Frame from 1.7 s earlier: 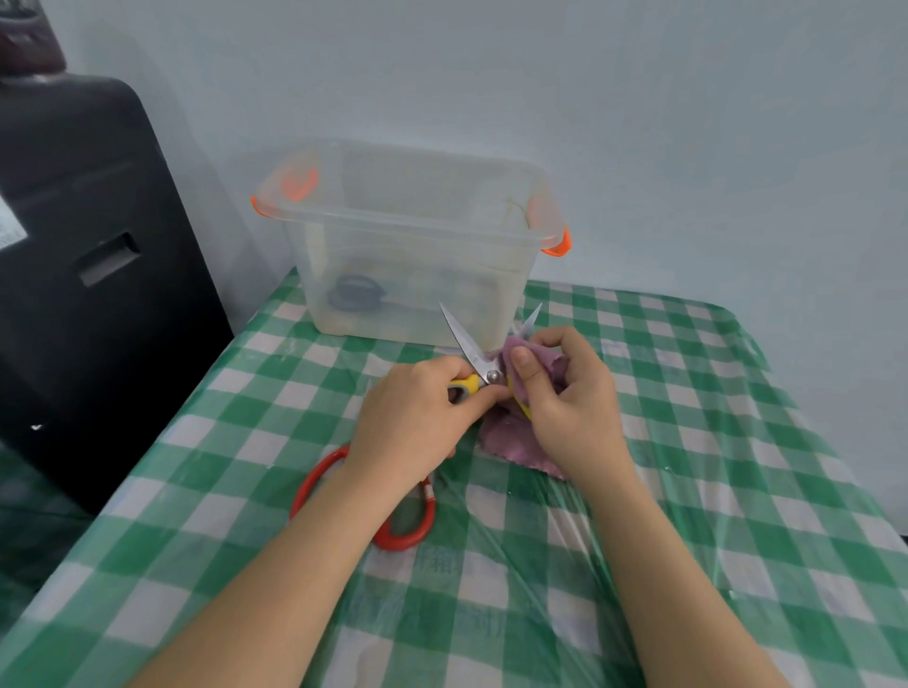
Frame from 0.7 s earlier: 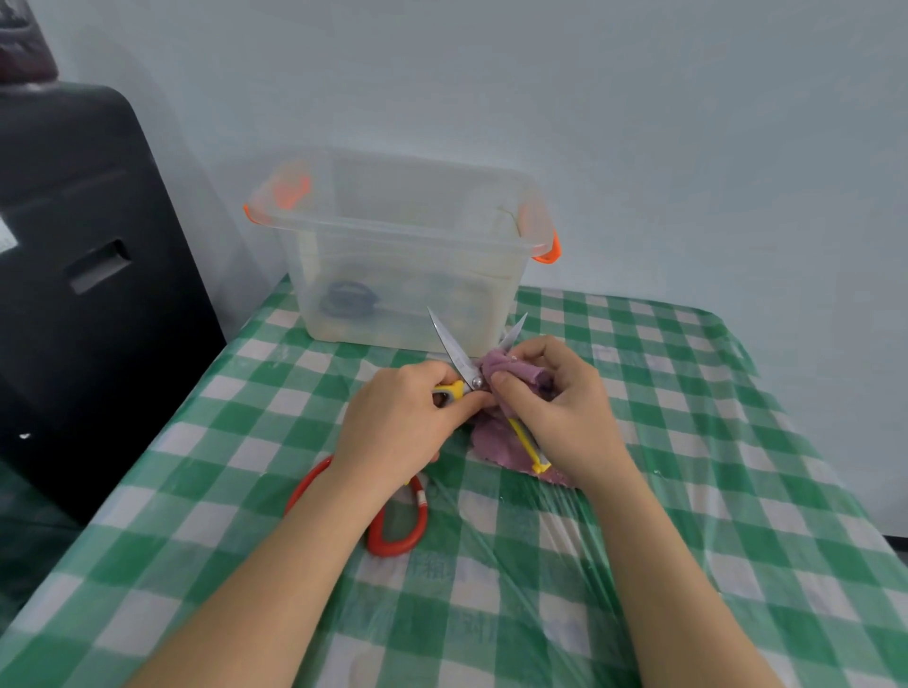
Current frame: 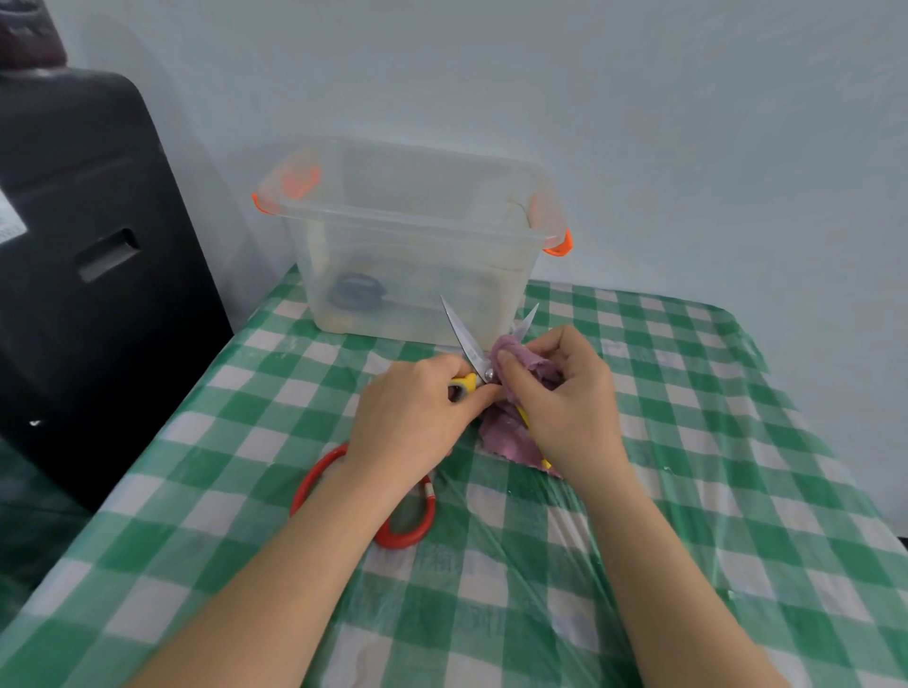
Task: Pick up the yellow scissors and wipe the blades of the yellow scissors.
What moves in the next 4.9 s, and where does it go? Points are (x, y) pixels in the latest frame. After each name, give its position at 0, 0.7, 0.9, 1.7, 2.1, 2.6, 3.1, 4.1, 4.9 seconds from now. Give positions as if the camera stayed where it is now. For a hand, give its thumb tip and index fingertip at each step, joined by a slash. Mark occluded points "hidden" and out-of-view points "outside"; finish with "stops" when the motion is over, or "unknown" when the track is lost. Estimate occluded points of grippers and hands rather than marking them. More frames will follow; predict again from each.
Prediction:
pink cloth: (514, 413) (516, 415) (515, 416) (516, 413) (516, 417) (537, 416) (537, 418) (528, 417) (522, 417)
right hand: (501, 350)/(520, 366) (495, 355)/(521, 363) (501, 358)/(524, 365) (495, 352)/(527, 368) (507, 370)/(530, 375) (543, 366)/(555, 375) (544, 364)/(555, 379) (511, 361)/(524, 368) (513, 367)/(495, 362)

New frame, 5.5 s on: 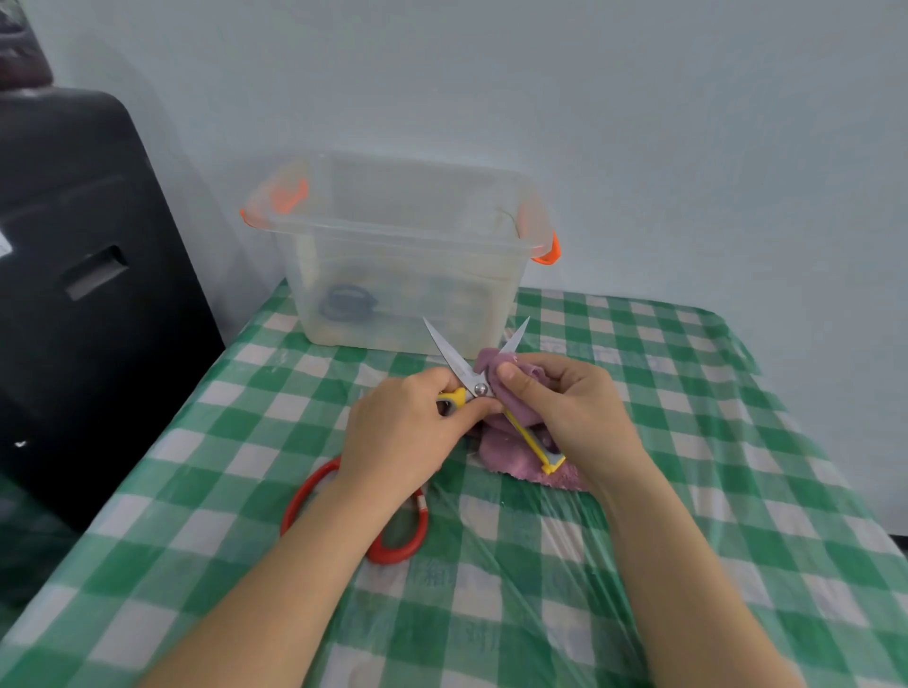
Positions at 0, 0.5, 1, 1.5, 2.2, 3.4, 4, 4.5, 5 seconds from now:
right hand: (505, 369)/(493, 370) (497, 367)/(500, 374) (506, 369)/(499, 370) (552, 347)/(543, 351) (488, 361)/(521, 357) (508, 359)/(543, 340) (499, 362)/(517, 357) (514, 357)/(498, 377) (491, 362)/(499, 365)

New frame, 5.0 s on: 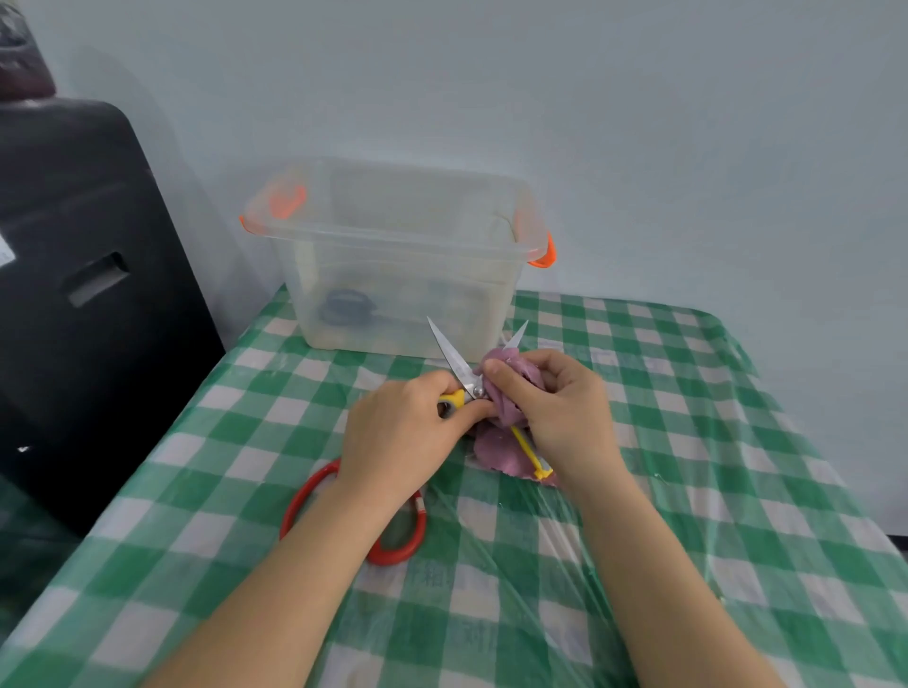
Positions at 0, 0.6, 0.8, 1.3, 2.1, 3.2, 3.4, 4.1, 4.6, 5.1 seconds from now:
left hand: (501, 397)/(452, 415) (499, 398)/(449, 415) (496, 398)/(445, 417) (499, 400)/(450, 413) (492, 386)/(440, 414) (494, 389)/(451, 404) (493, 390)/(452, 402) (496, 389)/(459, 396) (500, 394)/(449, 409) (497, 394)/(458, 398)
right hand: (487, 365)/(495, 368) (515, 376)/(498, 371) (494, 371)/(493, 368) (502, 367)/(497, 372) (513, 377)/(501, 367) (550, 327)/(544, 372) (508, 348)/(500, 374) (487, 354)/(488, 380) (495, 367)/(483, 379) (485, 373)/(485, 379)

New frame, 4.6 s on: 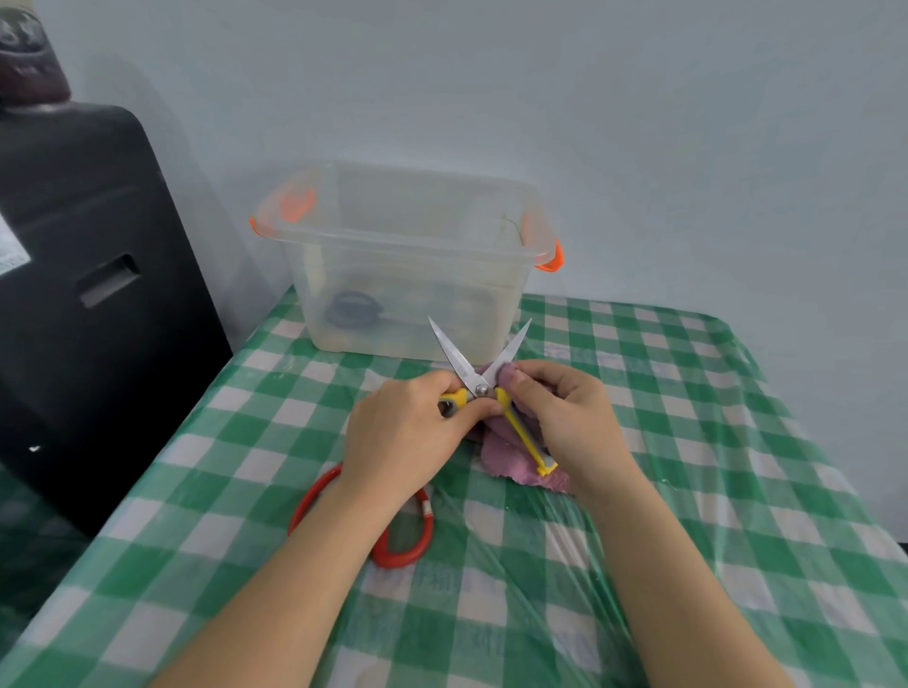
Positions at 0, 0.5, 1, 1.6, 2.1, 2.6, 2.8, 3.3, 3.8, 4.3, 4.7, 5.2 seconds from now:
left hand: (509, 397)/(457, 412) (506, 397)/(466, 401) (506, 400)/(459, 417) (508, 401)/(469, 406) (511, 400)/(478, 399) (510, 399)/(471, 405) (511, 398)/(475, 396) (510, 398)/(468, 405) stops

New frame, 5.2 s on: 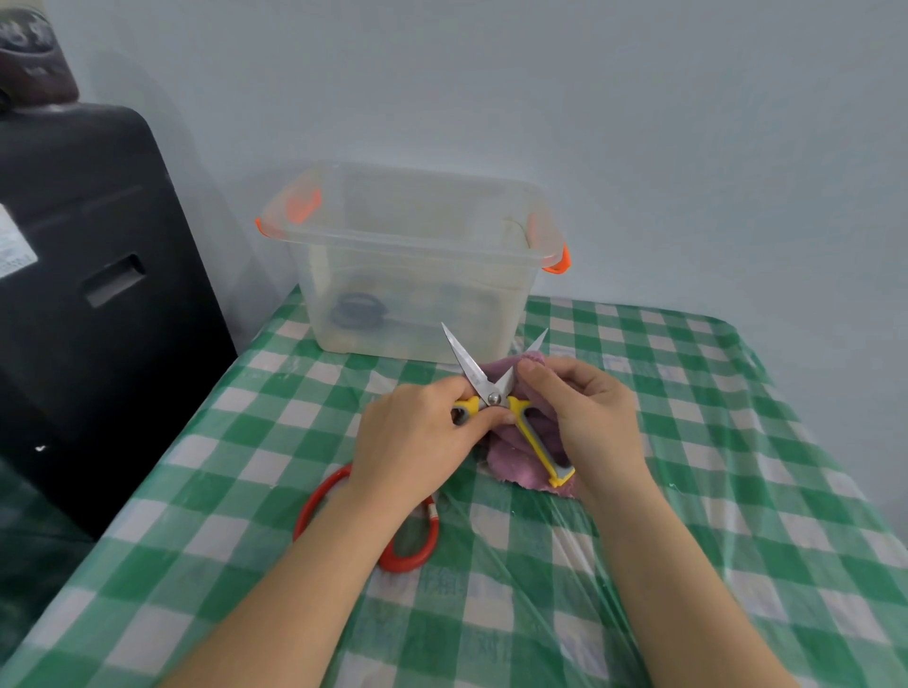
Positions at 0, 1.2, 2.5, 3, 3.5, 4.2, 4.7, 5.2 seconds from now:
left hand: (519, 405)/(479, 407) (519, 404)/(482, 407) (522, 407)/(479, 413) (521, 407)/(478, 413) (525, 410)/(484, 412) (525, 410)/(479, 419) (529, 416)/(476, 427) (521, 410)/(478, 416)
right hand: (518, 364)/(505, 381) (517, 357)/(523, 358) (521, 355)/(523, 361) (553, 351)/(517, 370) (535, 354)/(536, 365) (553, 352)/(534, 363) (548, 348)/(537, 362) (518, 365)/(527, 360)

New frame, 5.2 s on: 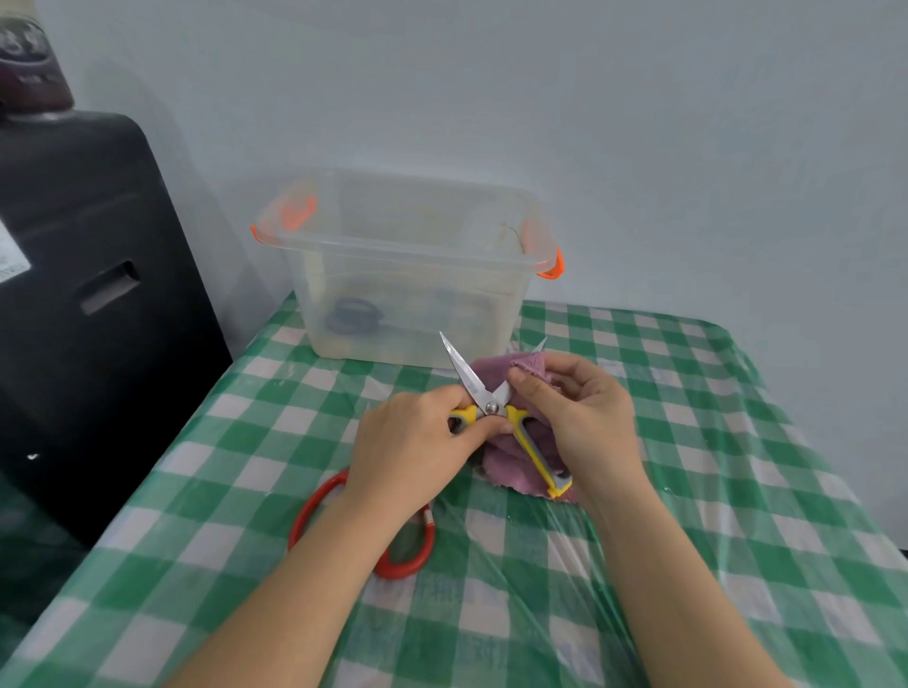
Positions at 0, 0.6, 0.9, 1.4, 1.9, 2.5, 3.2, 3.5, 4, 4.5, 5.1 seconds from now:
pink cloth: (528, 427) (534, 415) (521, 430) (527, 431) (531, 425) (537, 410) stops
left hand: (516, 416)/(473, 422) (512, 407)/(465, 430) (508, 409)/(470, 425) (512, 409)/(473, 426) (515, 410)/(472, 421) (522, 417)/(485, 422) (521, 425)/(488, 428) (529, 430)/(499, 424) (528, 426)/(495, 435) (530, 431)/(496, 426) (528, 432)/(494, 441)
right hand: (513, 371)/(521, 366) (563, 342)/(536, 380) (492, 379)/(517, 371) (520, 368)/(525, 371) (546, 356)/(541, 367) (542, 354)/(543, 343) (539, 358)/(543, 344) (548, 356)/(548, 353) stops

